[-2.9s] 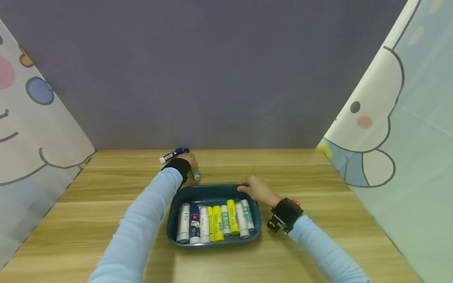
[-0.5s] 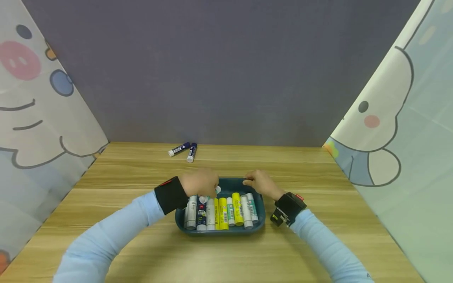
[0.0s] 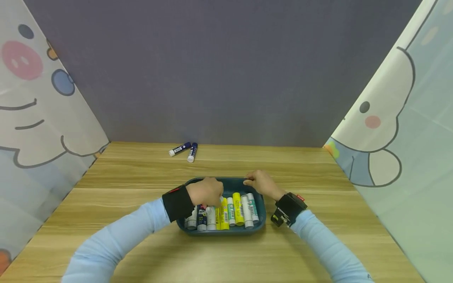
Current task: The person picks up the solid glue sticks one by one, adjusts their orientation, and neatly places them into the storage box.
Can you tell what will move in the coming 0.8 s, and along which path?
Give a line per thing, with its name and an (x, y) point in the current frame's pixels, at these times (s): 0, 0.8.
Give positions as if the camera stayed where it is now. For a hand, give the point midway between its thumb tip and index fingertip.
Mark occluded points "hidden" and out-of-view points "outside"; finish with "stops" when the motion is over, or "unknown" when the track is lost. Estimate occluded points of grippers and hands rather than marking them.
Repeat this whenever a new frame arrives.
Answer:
green and white glue stick: (220, 202) (220, 214)

